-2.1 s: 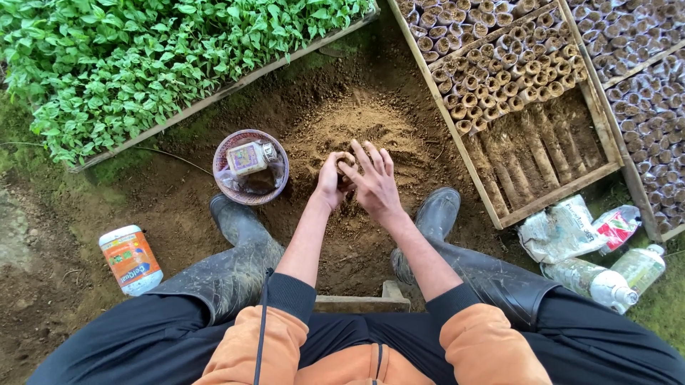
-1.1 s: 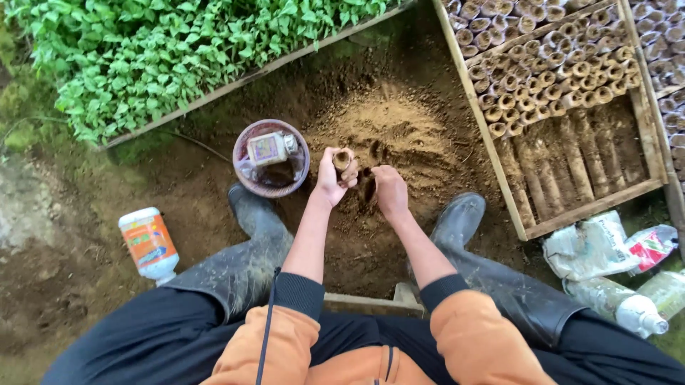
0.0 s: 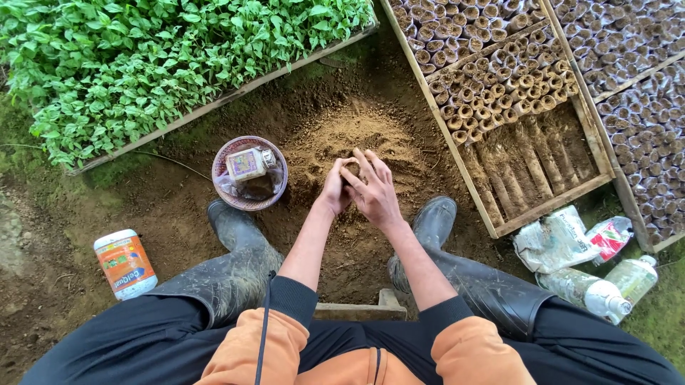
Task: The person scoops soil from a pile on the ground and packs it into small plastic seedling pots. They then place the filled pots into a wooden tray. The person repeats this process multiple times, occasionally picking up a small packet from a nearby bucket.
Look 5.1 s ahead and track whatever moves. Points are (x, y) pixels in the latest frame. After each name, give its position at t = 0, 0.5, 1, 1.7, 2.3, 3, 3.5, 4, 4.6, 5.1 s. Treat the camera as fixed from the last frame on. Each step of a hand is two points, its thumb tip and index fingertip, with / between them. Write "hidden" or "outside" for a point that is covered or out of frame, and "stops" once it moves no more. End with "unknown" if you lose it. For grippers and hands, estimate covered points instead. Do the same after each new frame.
right hand: (344, 183)/(341, 167) (347, 184)/(344, 164) (352, 177)/(351, 162) (346, 182)/(354, 164) (342, 187)/(342, 168) (341, 187)/(345, 166) (344, 179)/(345, 163) (344, 181)/(346, 167) (348, 191)/(348, 164) (360, 183)/(358, 165)

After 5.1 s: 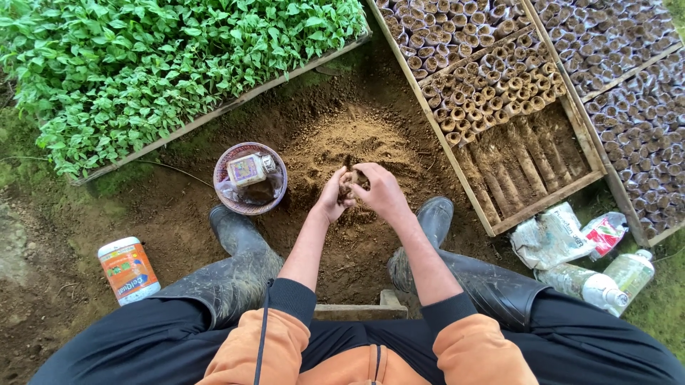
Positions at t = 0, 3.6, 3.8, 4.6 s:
right hand: (356, 184)/(354, 167) (490, 166)/(493, 155) (443, 187)/(436, 184) (340, 266)/(356, 226)

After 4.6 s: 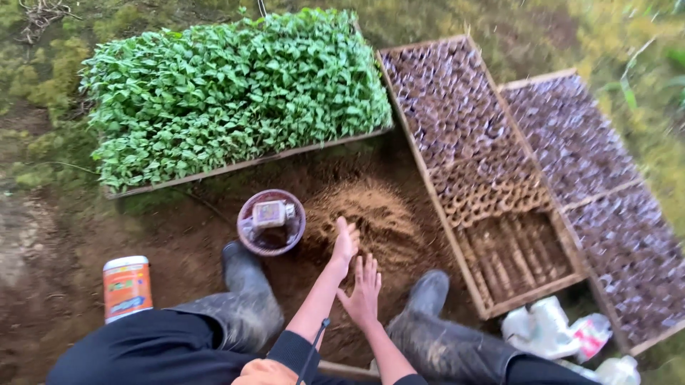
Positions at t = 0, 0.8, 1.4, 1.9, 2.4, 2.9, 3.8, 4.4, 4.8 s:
left hand: (336, 216)/(352, 225) (322, 287)/(301, 280) (334, 261)/(327, 265) (281, 239)/(272, 245) (280, 240)/(275, 246) (280, 244)/(270, 252) (274, 251)/(258, 241) (273, 250)/(262, 237) (273, 250)/(264, 240)
right hand: (335, 292)/(357, 254) (355, 259)/(371, 245) (360, 255)/(372, 240) (373, 264)/(387, 250) (371, 266)/(383, 252) (372, 267)/(382, 253) (375, 267)/(383, 254) stops

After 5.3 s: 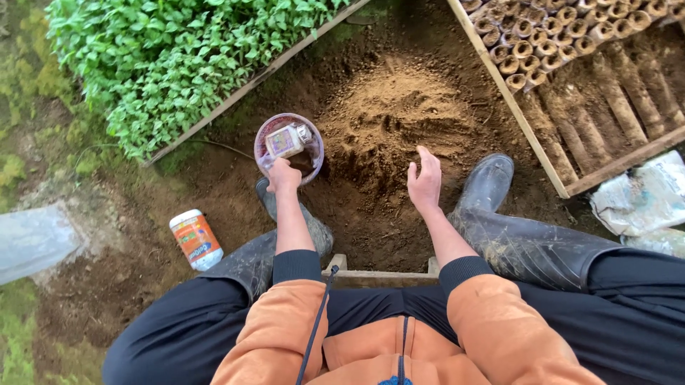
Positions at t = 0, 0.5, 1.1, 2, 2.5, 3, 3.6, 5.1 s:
clear plastic seedling sleeve: hidden (283, 165) (361, 136) (383, 120) (379, 118) (378, 121) stops
left hand: (292, 173)/(288, 163) (276, 170)/(276, 160) (356, 138)/(357, 118) (374, 121)/(377, 120) (369, 117)/(371, 114) (369, 120)/(360, 98) (366, 111)/(360, 96) (361, 113)/(351, 94)
right hand: (412, 164)/(417, 146) (407, 163)/(411, 144) (365, 132)/(363, 127) (391, 108)/(391, 113) (386, 119)/(388, 115) (383, 120)/(385, 120) (387, 117)/(386, 123) (385, 124)/(385, 123)

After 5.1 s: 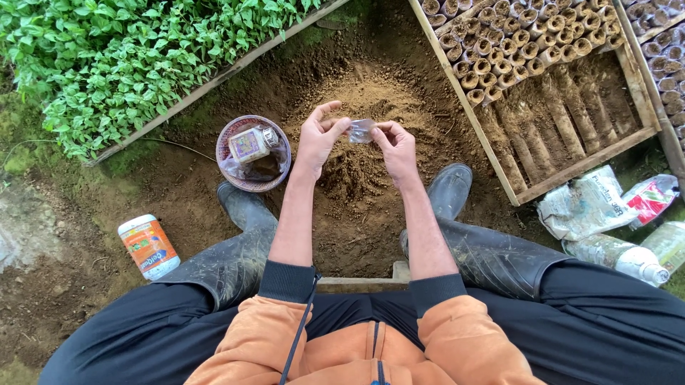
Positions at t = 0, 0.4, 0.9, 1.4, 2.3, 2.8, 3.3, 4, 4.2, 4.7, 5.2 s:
clear plastic seedling sleeve: (361, 130) (359, 131) (363, 133) (362, 138) (315, 109) (291, 90) (306, 107) (350, 158) (350, 163) (341, 156) (345, 159)
left hand: (349, 119)/(339, 100) (354, 127)/(337, 101) (330, 115)/(350, 110) (329, 122)/(344, 109) (329, 116)/(300, 83) (283, 96)/(275, 75) (302, 107)/(295, 93) (368, 185)/(360, 174) (367, 186)/(361, 174) (356, 185)/(351, 173) (360, 185)/(355, 175)
right hand: (371, 131)/(371, 130) (369, 131)/(369, 130) (363, 134)/(368, 126) (351, 144)/(356, 137) (330, 185)/(361, 145) (323, 173)/(309, 149) (336, 155)/(330, 153) (368, 157)/(359, 141) (360, 170)/(348, 150) (357, 182)/(353, 144) (359, 159)/(357, 145)

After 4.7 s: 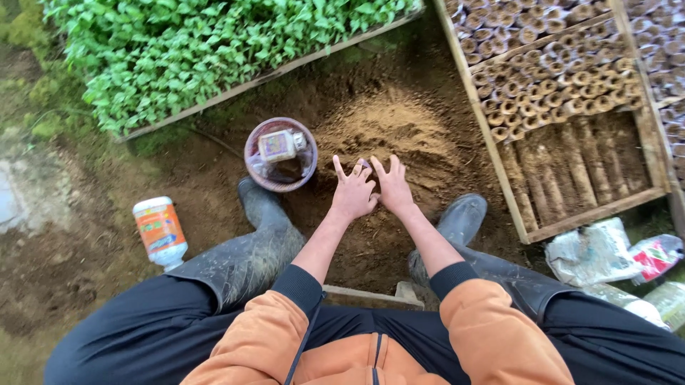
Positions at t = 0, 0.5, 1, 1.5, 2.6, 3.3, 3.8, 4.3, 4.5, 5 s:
right hand: (374, 194)/(376, 157) (380, 172)/(380, 158) (388, 177)/(371, 154) (384, 185)/(374, 163) (382, 202)/(395, 158) (380, 186)/(369, 171) (379, 190)/(381, 161) (384, 182)/(380, 172) (375, 175)/(374, 166) (371, 179)/(365, 175)

